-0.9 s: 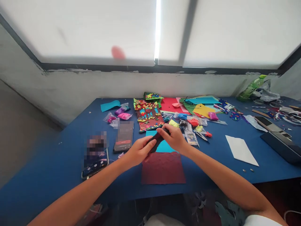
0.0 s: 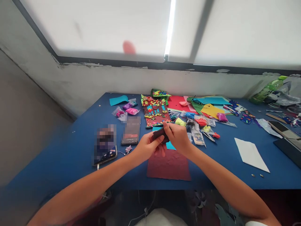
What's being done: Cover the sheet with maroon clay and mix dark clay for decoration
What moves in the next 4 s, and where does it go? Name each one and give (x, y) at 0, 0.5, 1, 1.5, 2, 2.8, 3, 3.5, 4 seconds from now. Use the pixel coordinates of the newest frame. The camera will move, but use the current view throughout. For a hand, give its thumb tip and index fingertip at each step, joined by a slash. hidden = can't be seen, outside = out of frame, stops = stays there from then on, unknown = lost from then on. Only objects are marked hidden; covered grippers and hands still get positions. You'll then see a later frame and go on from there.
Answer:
lump of dark clay: (161, 135) (167, 133) (164, 143) (172, 131) (167, 157) (168, 143) (159, 135) (167, 137) (162, 141)
left hand: (169, 135)/(164, 141) (162, 127)/(163, 143) (174, 144)/(166, 154) (164, 129)/(161, 146) (176, 146)/(169, 159) (168, 136)/(169, 156) (169, 135)/(163, 144) (170, 137)/(162, 147) (166, 140)/(170, 155)
right hand: (163, 121)/(170, 134) (178, 117)/(158, 126) (167, 131)/(162, 142) (183, 114)/(186, 130) unknown

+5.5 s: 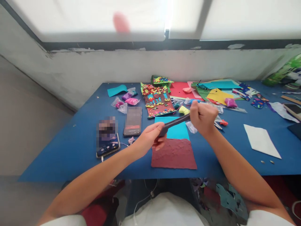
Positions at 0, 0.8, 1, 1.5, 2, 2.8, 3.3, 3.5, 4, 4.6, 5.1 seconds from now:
lump of dark clay: (173, 124) (167, 135) (167, 142) (184, 121) (168, 134) (166, 138) (171, 125) (167, 135) (180, 123) (174, 129) (172, 135)
left hand: (171, 122)/(163, 134) (177, 131)/(169, 143) (172, 130)/(165, 151) (167, 122)/(166, 144) (177, 132)/(168, 143) (178, 136)/(171, 155) (165, 116)/(169, 136) (179, 131)/(173, 145) (172, 125)/(169, 140) (173, 126)/(170, 145) (178, 129)/(170, 142)
right hand: (193, 104)/(193, 120) (167, 137)/(157, 116) (165, 144)/(161, 136) (213, 88)/(195, 110) (170, 116)/(175, 133) (167, 120)/(169, 138) (191, 102)/(169, 115) (166, 119)/(160, 133) (196, 94)/(181, 116) (196, 96)/(185, 117) (178, 105)/(180, 125)

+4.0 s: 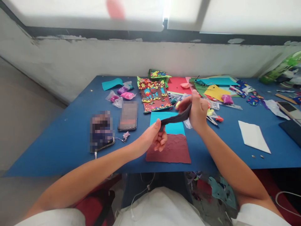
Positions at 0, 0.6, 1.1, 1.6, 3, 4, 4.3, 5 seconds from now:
lump of dark clay: (176, 118) (169, 124) (167, 130) (164, 138) (155, 128) hidden hidden (142, 115)
plastic bag of salmon pink clay: (186, 85) (186, 85) (186, 85) (186, 85) (186, 85) (181, 76) (163, 103) (159, 110)
left hand: (167, 119)/(164, 135) (167, 121)/(165, 140) (173, 123)/(165, 137) (173, 125)/(165, 143) (152, 111)/(160, 108) (152, 106)/(155, 119) (159, 113)/(162, 114) (156, 107)/(152, 112)
right hand: (193, 88)/(177, 111) (193, 89)/(181, 112) (174, 99)/(176, 120) (166, 114)/(161, 132) (160, 126)/(148, 123) (178, 74)/(182, 82) (168, 97)/(177, 110) (166, 116)/(170, 121)

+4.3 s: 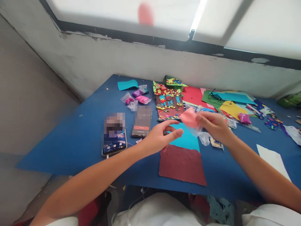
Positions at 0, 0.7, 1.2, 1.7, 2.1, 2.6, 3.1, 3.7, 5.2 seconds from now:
lump of dark clay: hidden (166, 128) (172, 143) (173, 143) (173, 144) (174, 146) (173, 141) (174, 144) hidden
plastic bag of salmon pink clay: (190, 119) (186, 127) (189, 136) (188, 138) (185, 140) (189, 141) (189, 136) (189, 138) (188, 140)
left hand: (187, 130)/(183, 127) (184, 123)/(175, 125) (184, 141)/(176, 151) (184, 142)/(186, 129) (184, 142)/(186, 134) (186, 145)/(187, 142) (188, 139)/(182, 142) (188, 143)/(186, 138) (186, 144)/(186, 139)
right hand: (197, 113)/(200, 126) (194, 134)/(193, 138) (189, 143)/(195, 150) (199, 141)/(199, 139) (195, 142)/(190, 140) (198, 141)/(193, 141) (253, 110)/(243, 115) (207, 138)/(192, 139) (198, 138)/(194, 140)

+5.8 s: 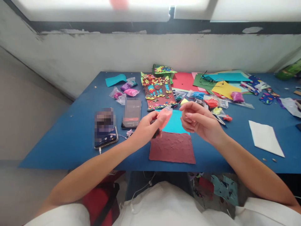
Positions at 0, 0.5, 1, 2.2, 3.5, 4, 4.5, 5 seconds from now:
lump of dark clay: (156, 132) (161, 137) (161, 132) (153, 123) (156, 134) (156, 137) (156, 132) (153, 125)
plastic bag of salmon pink clay: (164, 117) (167, 118) (164, 109) (170, 119) (161, 114) (170, 117) (182, 110) (168, 118)
left hand: (168, 115)/(163, 124) (167, 119)/(177, 128) (162, 115)/(173, 120) (171, 126)/(170, 120) (167, 113)/(168, 117) (173, 119)/(169, 127) (168, 116)/(167, 113) (173, 127)/(167, 118)
right hand: (186, 114)/(182, 112) (164, 136)/(158, 138) (162, 157)/(155, 133) (176, 123)/(174, 123) (157, 141)/(157, 129) (178, 118)/(173, 110) (193, 110)/(193, 113) (178, 120)/(182, 126)

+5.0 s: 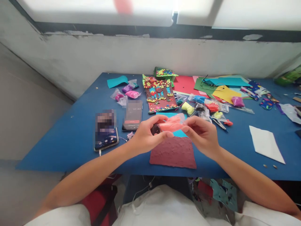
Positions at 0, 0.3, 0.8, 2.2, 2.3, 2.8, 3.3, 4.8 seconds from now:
lump of dark clay: (156, 129) (152, 127) (153, 129) (153, 126) (152, 126) (157, 128) (161, 127) (178, 115)
plastic bag of salmon pink clay: (173, 124) (171, 121) (172, 125) (172, 126) (171, 126) (201, 87) (192, 87) (192, 87)
left hand: (176, 132)/(169, 122) (173, 126)/(167, 122) (172, 130)/(168, 129) (174, 126)/(172, 128) (173, 123)/(169, 128) (174, 131)/(169, 114) (168, 119)/(168, 107) (169, 122)/(167, 116)
right hand: (181, 125)/(185, 131) (185, 119)/(188, 128) (181, 121)/(182, 125) (180, 127)/(187, 139) (179, 130)/(185, 139) (199, 92)/(203, 103) (178, 115)/(174, 129) (187, 107)/(190, 113)

